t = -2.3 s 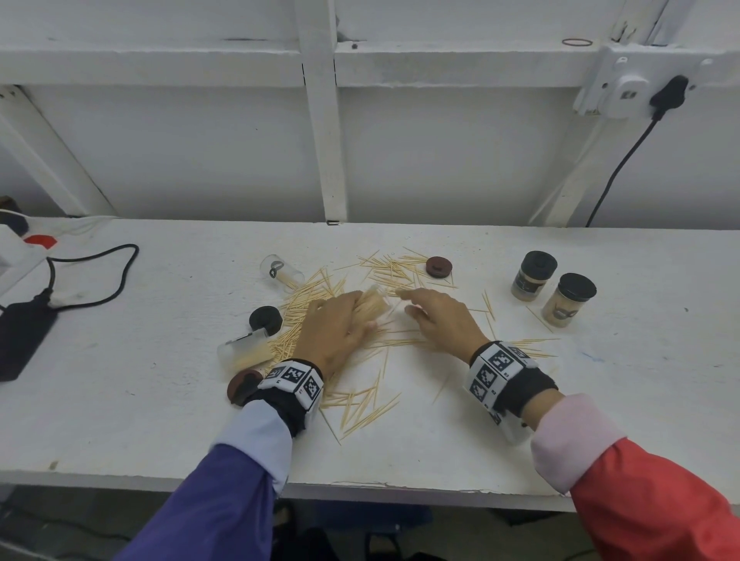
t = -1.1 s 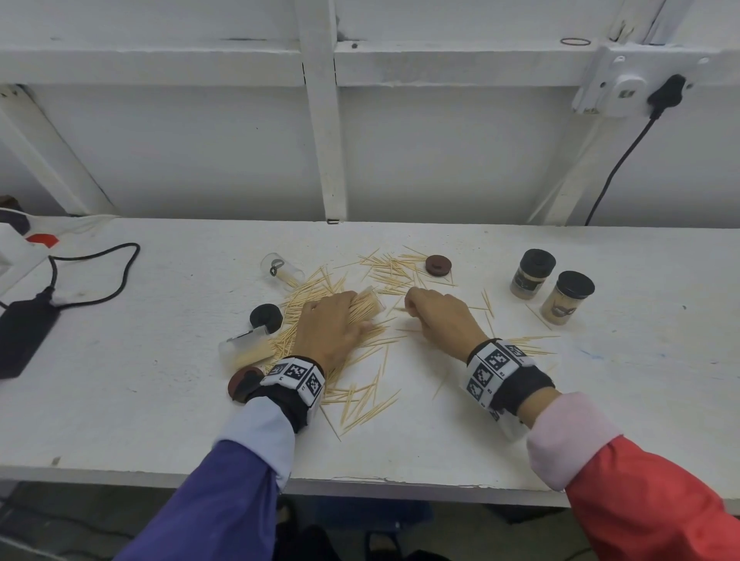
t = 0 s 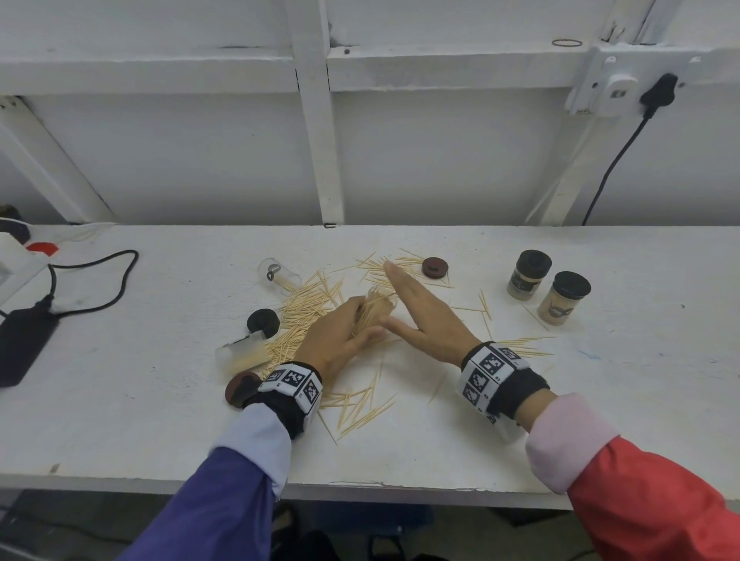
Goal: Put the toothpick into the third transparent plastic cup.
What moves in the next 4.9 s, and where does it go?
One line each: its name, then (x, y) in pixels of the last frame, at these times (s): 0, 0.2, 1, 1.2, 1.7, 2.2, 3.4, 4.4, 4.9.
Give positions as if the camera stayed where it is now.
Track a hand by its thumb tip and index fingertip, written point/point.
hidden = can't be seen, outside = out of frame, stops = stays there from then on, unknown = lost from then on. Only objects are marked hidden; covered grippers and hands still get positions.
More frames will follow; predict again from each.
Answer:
clear plastic cup full of toothpicks: (372, 311) (370, 312) (361, 306) (362, 306) (368, 311) (371, 313) (371, 310) (362, 307) (350, 296)
small bunch of toothpicks: hidden hidden (433, 346) (432, 346) (429, 340) (388, 266) (376, 290) hidden hidden
left hand: (386, 326)/(370, 301) (385, 325)/(368, 301) (375, 319)/(350, 295) (376, 320)/(352, 297) (380, 327)/(361, 301) (387, 328)/(366, 300) (385, 326)/(366, 301) (379, 317)/(356, 296) (360, 310)/(338, 286)
right hand: (380, 316)/(383, 268) (377, 322)/(371, 280) (445, 362)/(444, 345) (446, 353)/(443, 350) (442, 333)/(443, 341) (385, 271)/(387, 275) (378, 270)/(369, 275) (368, 279)/(359, 282) (386, 299)/(397, 260)

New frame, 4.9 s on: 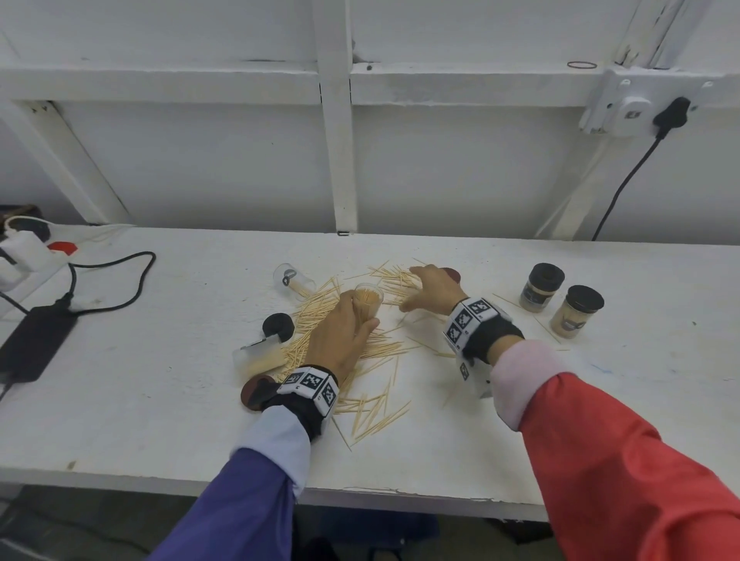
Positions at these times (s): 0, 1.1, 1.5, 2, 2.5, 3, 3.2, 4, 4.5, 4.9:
small bunch of toothpicks: (397, 280) (385, 289) (387, 293) (394, 301) (391, 282) (385, 289) (381, 296) (370, 284) (367, 291) (371, 285)
right hand: (399, 307)/(411, 269) (398, 306)/(398, 286) (398, 306)/(400, 295) (409, 301)/(406, 307) (408, 283)/(409, 288) (404, 286)/(407, 293) (397, 288)/(395, 291) (382, 292)/(377, 281) (381, 294)/(373, 295) (383, 287)/(377, 274)

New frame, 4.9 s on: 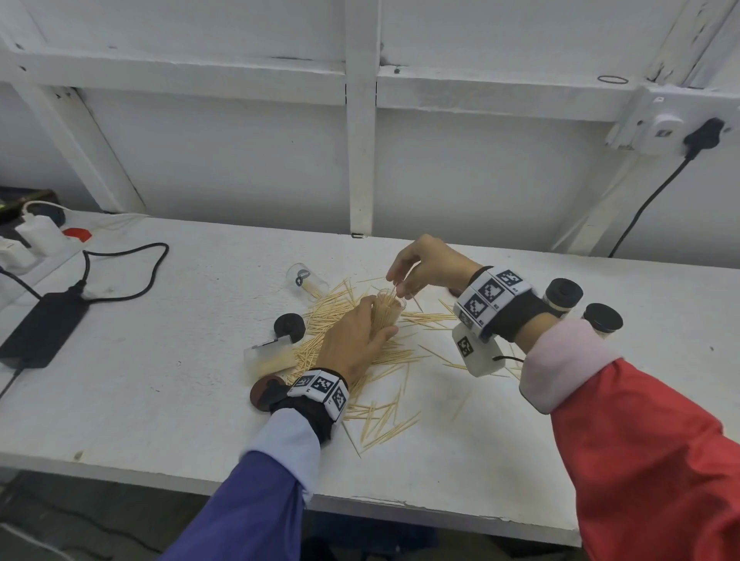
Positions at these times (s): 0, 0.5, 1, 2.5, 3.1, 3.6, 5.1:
clear plastic cup full of toothpicks: (385, 312) (383, 308) (373, 304) (381, 315) stops
small bunch of toothpicks: hidden hidden hidden (408, 321) (409, 327) (413, 292) (373, 293)
left hand: (395, 324)/(376, 298) (395, 319)/(375, 294) (387, 311)/(363, 289) (382, 329)/(373, 299) (384, 328)/(373, 302) (389, 327)/(373, 302) (394, 320)/(372, 298)
right hand: (400, 293)/(394, 280) (380, 275)/(384, 269) (381, 284)/(373, 275) (416, 332)/(407, 316) (424, 324)/(422, 325) (415, 299)/(412, 298) (374, 294)/(373, 287)

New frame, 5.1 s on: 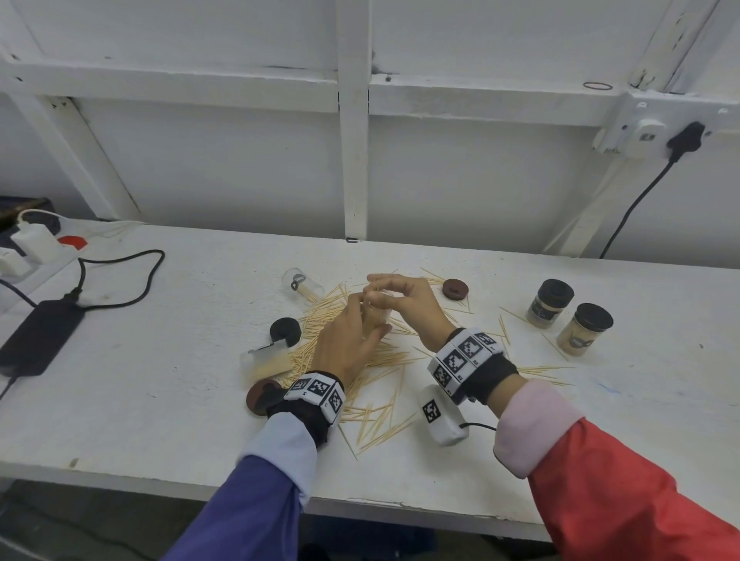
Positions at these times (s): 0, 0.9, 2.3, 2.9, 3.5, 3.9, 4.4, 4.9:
a few toothpicks: hidden hidden (398, 300) (389, 301) (385, 295) (378, 288) hidden hidden
left hand: (389, 322)/(366, 301) (384, 321)/(362, 296) (379, 330)/(366, 300) (388, 331)/(372, 303) (386, 329)/(369, 301) (385, 324)/(367, 299) (377, 314)/(352, 295) (379, 316)/(354, 297)
right hand: (369, 297)/(367, 290) (397, 290)/(384, 287) (410, 304)/(410, 305) (393, 304)/(390, 299) (392, 297)/(387, 289) (376, 293)/(375, 283) (369, 289)/(362, 277) (368, 299)/(358, 292)

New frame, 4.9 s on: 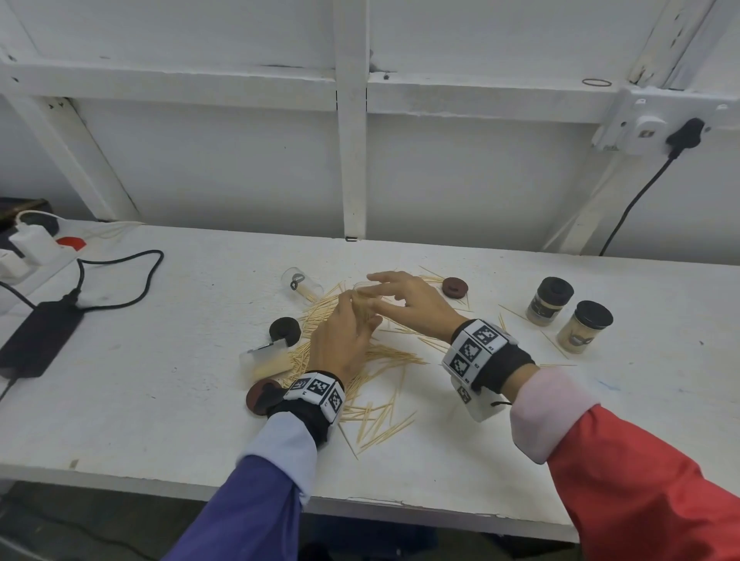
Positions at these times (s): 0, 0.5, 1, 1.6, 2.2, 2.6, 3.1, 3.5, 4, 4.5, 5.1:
clear plastic cup full of toothpicks: (363, 309) (368, 307) (367, 312) (373, 313) (372, 312) (365, 314) (368, 312) (370, 314) (372, 315) (377, 317) (361, 309)
a few toothpicks: hidden (392, 350) (397, 342) (384, 307) (379, 289) hidden hidden hidden hidden hidden hidden
a few toothpicks: hidden hidden hidden hidden hidden (402, 357) (397, 355) (398, 353) (398, 307) (380, 305) hidden
left hand: (378, 315)/(353, 296) (379, 321)/(357, 298) (372, 323)/(356, 300) (379, 329)/(364, 303) (383, 325)/(362, 302) (380, 317)/(357, 301) (377, 326)/(355, 300) (380, 329)/(359, 303) (381, 330)/(363, 302) (386, 332)/(369, 306) (376, 317)/(353, 297)
right hand: (367, 299)/(358, 291) (398, 356)/(395, 350) (409, 344)/(408, 346) (396, 300)/(391, 303) (375, 273)/(368, 275) (367, 315)/(358, 287) (403, 361)/(399, 343) (418, 348)/(414, 352) (408, 310)/(411, 313) (387, 301)/(382, 305) (362, 315)/(361, 284)

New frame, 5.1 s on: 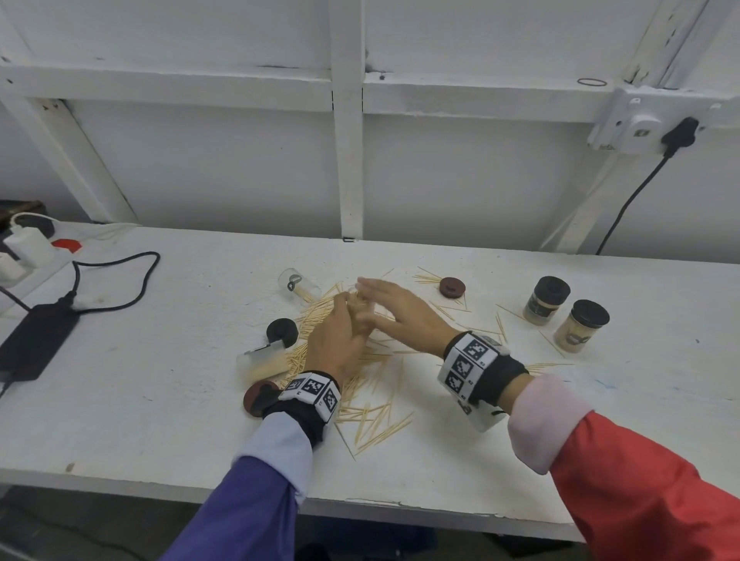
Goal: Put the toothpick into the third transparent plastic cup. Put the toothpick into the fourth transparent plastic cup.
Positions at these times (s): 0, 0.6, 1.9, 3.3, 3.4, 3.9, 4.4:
clear plastic cup full of toothpicks: (358, 310) (371, 312) (377, 321) (594, 362) stops
brown round lid: (452, 287) (447, 282) (389, 303) (604, 341) (619, 344) stops
large pile of toothpicks: (310, 329) (310, 329) (310, 329) (310, 329) (310, 329) (311, 361) (314, 358)
left hand: (373, 317)/(350, 297) (379, 328)/(359, 301) (393, 333)/(375, 306) (280, 297)/(301, 288) (262, 298)/(280, 289) (279, 373)/(277, 337) (279, 374)/(282, 340)
right hand: (359, 315)/(358, 285) (434, 299)/(439, 285) (369, 316)/(378, 302) (520, 293)/(524, 275) (462, 298)/(460, 284) (318, 413)/(298, 338) (318, 388)/(312, 339)

